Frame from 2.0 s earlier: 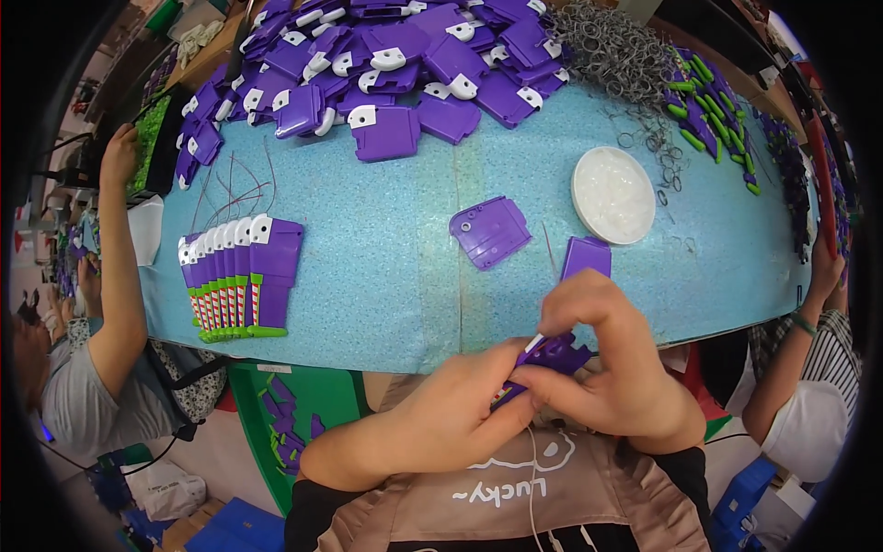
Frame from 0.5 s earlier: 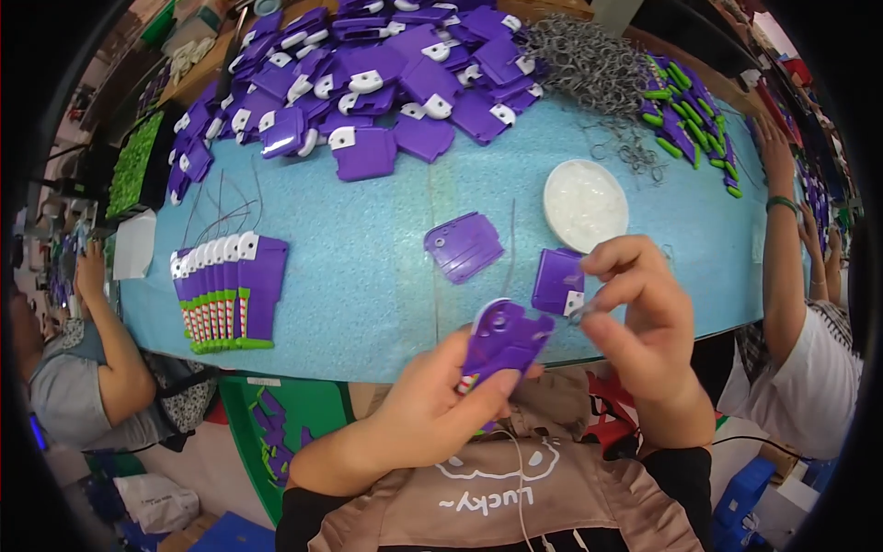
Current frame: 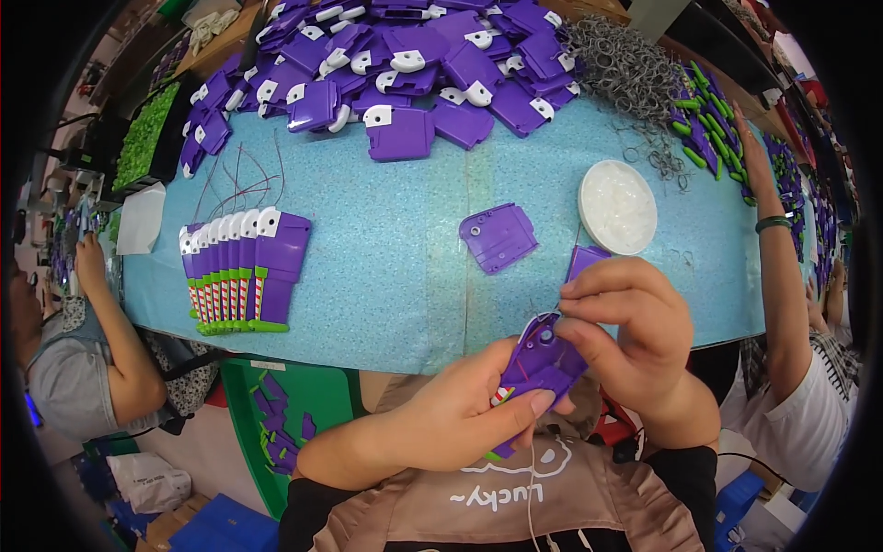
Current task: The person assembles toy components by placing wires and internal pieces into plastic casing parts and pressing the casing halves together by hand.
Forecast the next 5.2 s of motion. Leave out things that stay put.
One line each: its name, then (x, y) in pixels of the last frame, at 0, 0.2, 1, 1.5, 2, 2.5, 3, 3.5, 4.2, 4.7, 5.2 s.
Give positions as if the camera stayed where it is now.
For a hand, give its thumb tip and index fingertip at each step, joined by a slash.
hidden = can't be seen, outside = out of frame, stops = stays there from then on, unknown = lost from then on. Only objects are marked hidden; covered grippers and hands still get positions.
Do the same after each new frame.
purple toy casing with green striped insert and wire: (535, 373) (534, 377) (366, 299) (515, 355) (515, 400) (482, 359) (473, 359) (374, 299) (283, 269) (276, 285) (276, 285)
purple casing cover half: (498, 237) (498, 237) (485, 329) (527, 342) (521, 411) (489, 364) (477, 363) (362, 280) (287, 248) (282, 261) (282, 261)
metal torsion spring: (555, 316) (515, 307) (324, 262) hidden hidden hidden hidden hidden hidden hidden hidden
purple casing half with white corner: hidden hidden hidden hidden hidden hidden hidden hidden (422, 226) (457, 206) (473, 316)
purple casing cover half: hidden hidden hidden hidden hidden hidden hidden hidden (435, 217) (468, 194) (476, 317)
purple casing half with white corner: hidden hidden hidden hidden hidden hidden hidden hidden (447, 244) (487, 212) (538, 172)
left hand: (549, 403)/(558, 369) (549, 400)/(556, 369) (386, 319)/(376, 267) (518, 388)/(520, 323) (522, 433)/(521, 382) (461, 381)/(480, 337) (429, 372)/(459, 318) (324, 279)/(350, 254) (281, 247)/(266, 202) (466, 306)/(432, 228) (489, 353)/(472, 274)
right hand: (557, 335)/(568, 309) (548, 335)/(559, 314) (506, 376)/(488, 338) (539, 356)/(555, 322) (516, 429)/(545, 396) (499, 416)/(514, 331) (488, 415)/(514, 346) (434, 268)/(465, 111) (428, 237)/(413, 187) (477, 246)/(482, 196) (519, 352)/(510, 324)

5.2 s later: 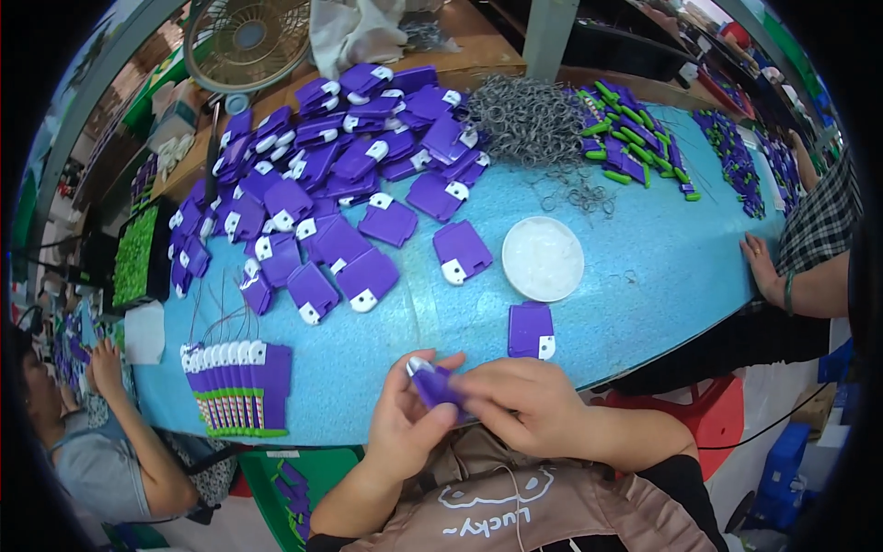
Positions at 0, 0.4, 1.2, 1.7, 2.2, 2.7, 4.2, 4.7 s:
purple casing half with white corner: (432, 385) (403, 399) (464, 413) (518, 439) (490, 426) (491, 424) (417, 392) (424, 397)
purple casing cover half: (440, 384) (451, 327) stops
purple and green striped insert with wire: hidden hidden (452, 477) (475, 471) (469, 464) (470, 461) (415, 449) (418, 452)
left hand: (452, 412)/(430, 349) (359, 428)/(398, 351) (455, 445)/(486, 421) (504, 486)/(515, 453) (501, 468)/(504, 426) (497, 462)/(498, 412) (421, 424)/(424, 395) (433, 429)/(438, 401)
right hand: (475, 406)/(460, 386) (653, 178)/(652, 154) (502, 409)/(486, 383) (519, 368)/(524, 348) (503, 411)/(510, 410) (506, 403)/(513, 394) (617, 222)/(616, 207) (620, 251)/(618, 239)

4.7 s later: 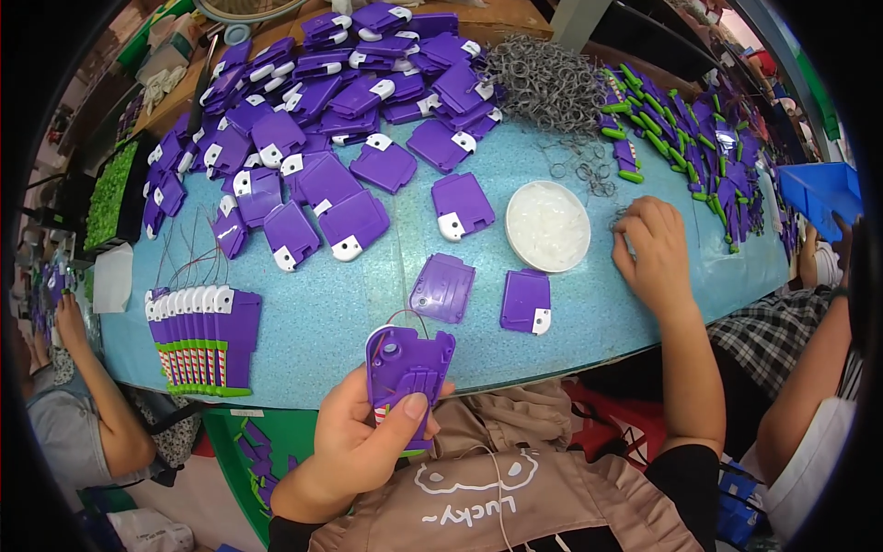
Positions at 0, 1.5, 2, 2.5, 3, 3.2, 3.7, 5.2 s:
purple casing half with white corner: (408, 364) (429, 347) (468, 359) (481, 361) (479, 367) (478, 379) (491, 405) (461, 419)
purple casing cover half: (441, 287) (441, 287) (441, 287) (441, 287) (441, 287) (441, 287) (441, 287) (467, 430)
purple and green striped insert with wire: (397, 426) (409, 405) (439, 409) (451, 412) (448, 414) (452, 422) (448, 434) hidden
metal torsion spring: (620, 218) (600, 267) (576, 312) (507, 338) (502, 338) (488, 353) hidden hidden
left hand: (417, 402)/(423, 370) (439, 388)/(446, 360) (473, 395)/(481, 371) (481, 407)/(488, 376) (477, 414)/(487, 383) (482, 422)/(495, 394) (479, 436)/(489, 407) (458, 447)/(456, 405)
right hand: (627, 237)/(628, 225) (609, 275)/(616, 268) (591, 308)/(585, 320) (518, 361)/(531, 350) (509, 359)/(527, 343) (497, 369)/(511, 343) (510, 385)/(482, 325) (465, 438)/(486, 410)

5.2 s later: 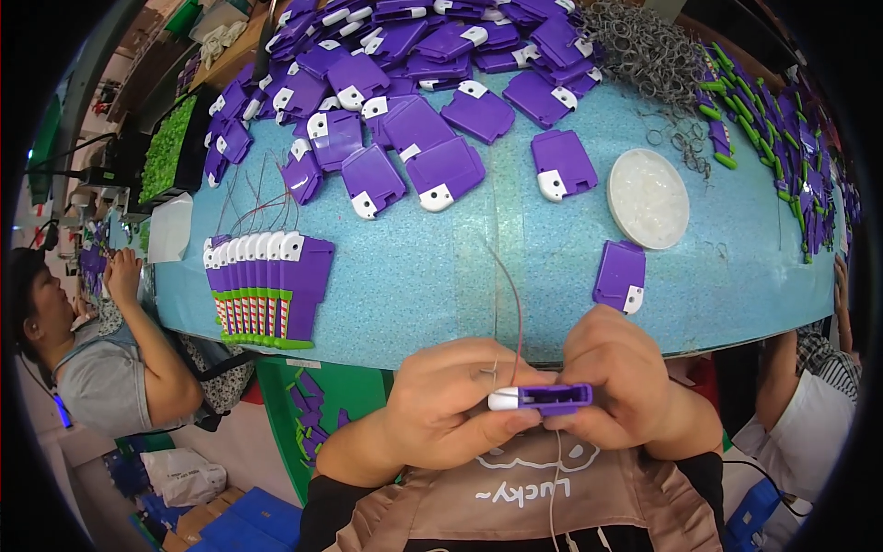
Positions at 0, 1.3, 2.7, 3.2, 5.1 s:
purple casing half with white corner: (542, 396) (406, 313) (312, 269) stops
purple casing cover half: (545, 408) (411, 315) (312, 269) stops
purple and green striped insert with wire: hidden (426, 369) (300, 323) stops
purple casing half with white corner: (563, 164) (563, 164) (482, 325) (493, 325) (568, 372)
purple casing cover half: (563, 164) (563, 164) (490, 321) (491, 234) (491, 234)
left hand: (536, 427)/(537, 379) (394, 294)/(392, 271) (504, 360)/(491, 300) (497, 355)/(471, 263) (561, 418)/(568, 383)
right hand: (541, 417)/(569, 388) (522, 330)/(547, 186) (524, 368)/(511, 332) (593, 226)/(592, 174) (591, 355)/(604, 337)

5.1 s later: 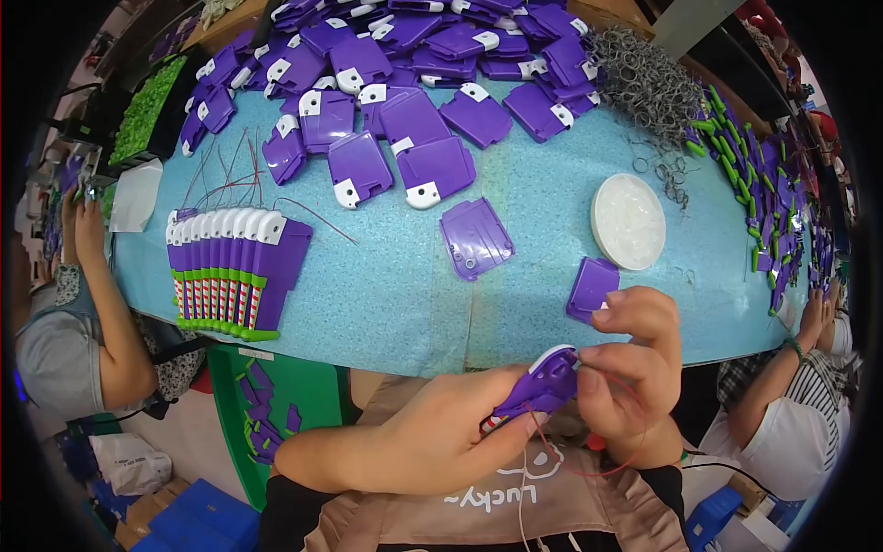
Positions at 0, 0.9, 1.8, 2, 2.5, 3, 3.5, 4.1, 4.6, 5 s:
purple casing half with white corner: (546, 382) (556, 395) (565, 378) (503, 337) (504, 337) (509, 340) (514, 336) (540, 341) (536, 345) (530, 383)
purple and green striped insert with wire: (497, 420) (497, 431) (507, 413) (467, 398) (472, 406) (476, 407) (478, 402) (495, 386) (493, 387) (489, 405)
metal torsion spring: hidden hidden hidden hidden (706, 209) (701, 234) (682, 246) (587, 326) (561, 323) (470, 302)
left hand: (537, 427)/(544, 394) (533, 437)/(546, 403) (537, 417)/(555, 373) (500, 380)/(515, 353) (501, 388)/(511, 353) (502, 384)/(511, 343) (510, 377)/(517, 342) (532, 382)/(538, 371) (522, 390)/(532, 363) (524, 417)/(532, 401)
right hand: (570, 368)/(587, 351) (584, 380)/(581, 368) (539, 409)/(557, 305) (693, 232)/(706, 209) (704, 222)/(707, 214) (705, 238)/(704, 239) (684, 258)/(694, 256) (599, 333)/(618, 317) (579, 335)/(600, 321) (546, 357)/(535, 330)

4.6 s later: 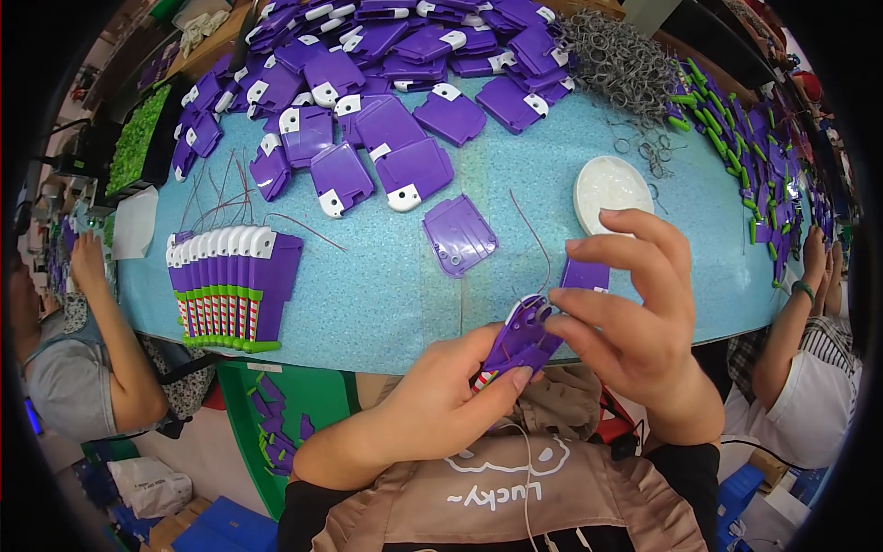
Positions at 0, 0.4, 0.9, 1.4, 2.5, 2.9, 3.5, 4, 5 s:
purple casing half with white corner: (527, 335) (523, 373) (350, 289) (422, 293) (439, 362) (432, 337) (497, 366) (284, 249) (305, 264)
purple casing cover half: (459, 236) (459, 236) (452, 288) (489, 358) (444, 375) (439, 347) (501, 368) (286, 248) (305, 264)
purple and green striped insert with wire: (488, 381) (485, 398) (381, 366) (414, 347) (508, 369) (502, 363) (513, 457) (426, 416) (283, 323)
metal torsion spring: (546, 310) (450, 297) (317, 277) (405, 275) hidden hidden hidden hidden hidden
purple casing half with white corner: (414, 174) (414, 174) (414, 174) (414, 174) (414, 174) (414, 174) (414, 174) (405, 178) (460, 347)
purple casing cover half: (414, 174) (414, 174) (414, 174) (414, 174) (414, 174) (414, 174) (414, 174) (405, 178) (479, 280)
left hand: (518, 381)/(527, 354) (521, 408)/(528, 392) (376, 337)/(366, 284) (422, 344)/(422, 291) (440, 388)/(452, 348) (433, 369)/(440, 326) (466, 371)/(507, 331) (289, 250)/(263, 220) (466, 375)/(409, 260)
right hand: (567, 321)/(585, 305) (535, 345)/(520, 319) (484, 369)/(471, 322) (514, 391)/(504, 364) (500, 398)/(510, 367) (497, 388)/(502, 363) (501, 472)/(503, 319) (431, 235)/(408, 178) (488, 297)/(491, 250)

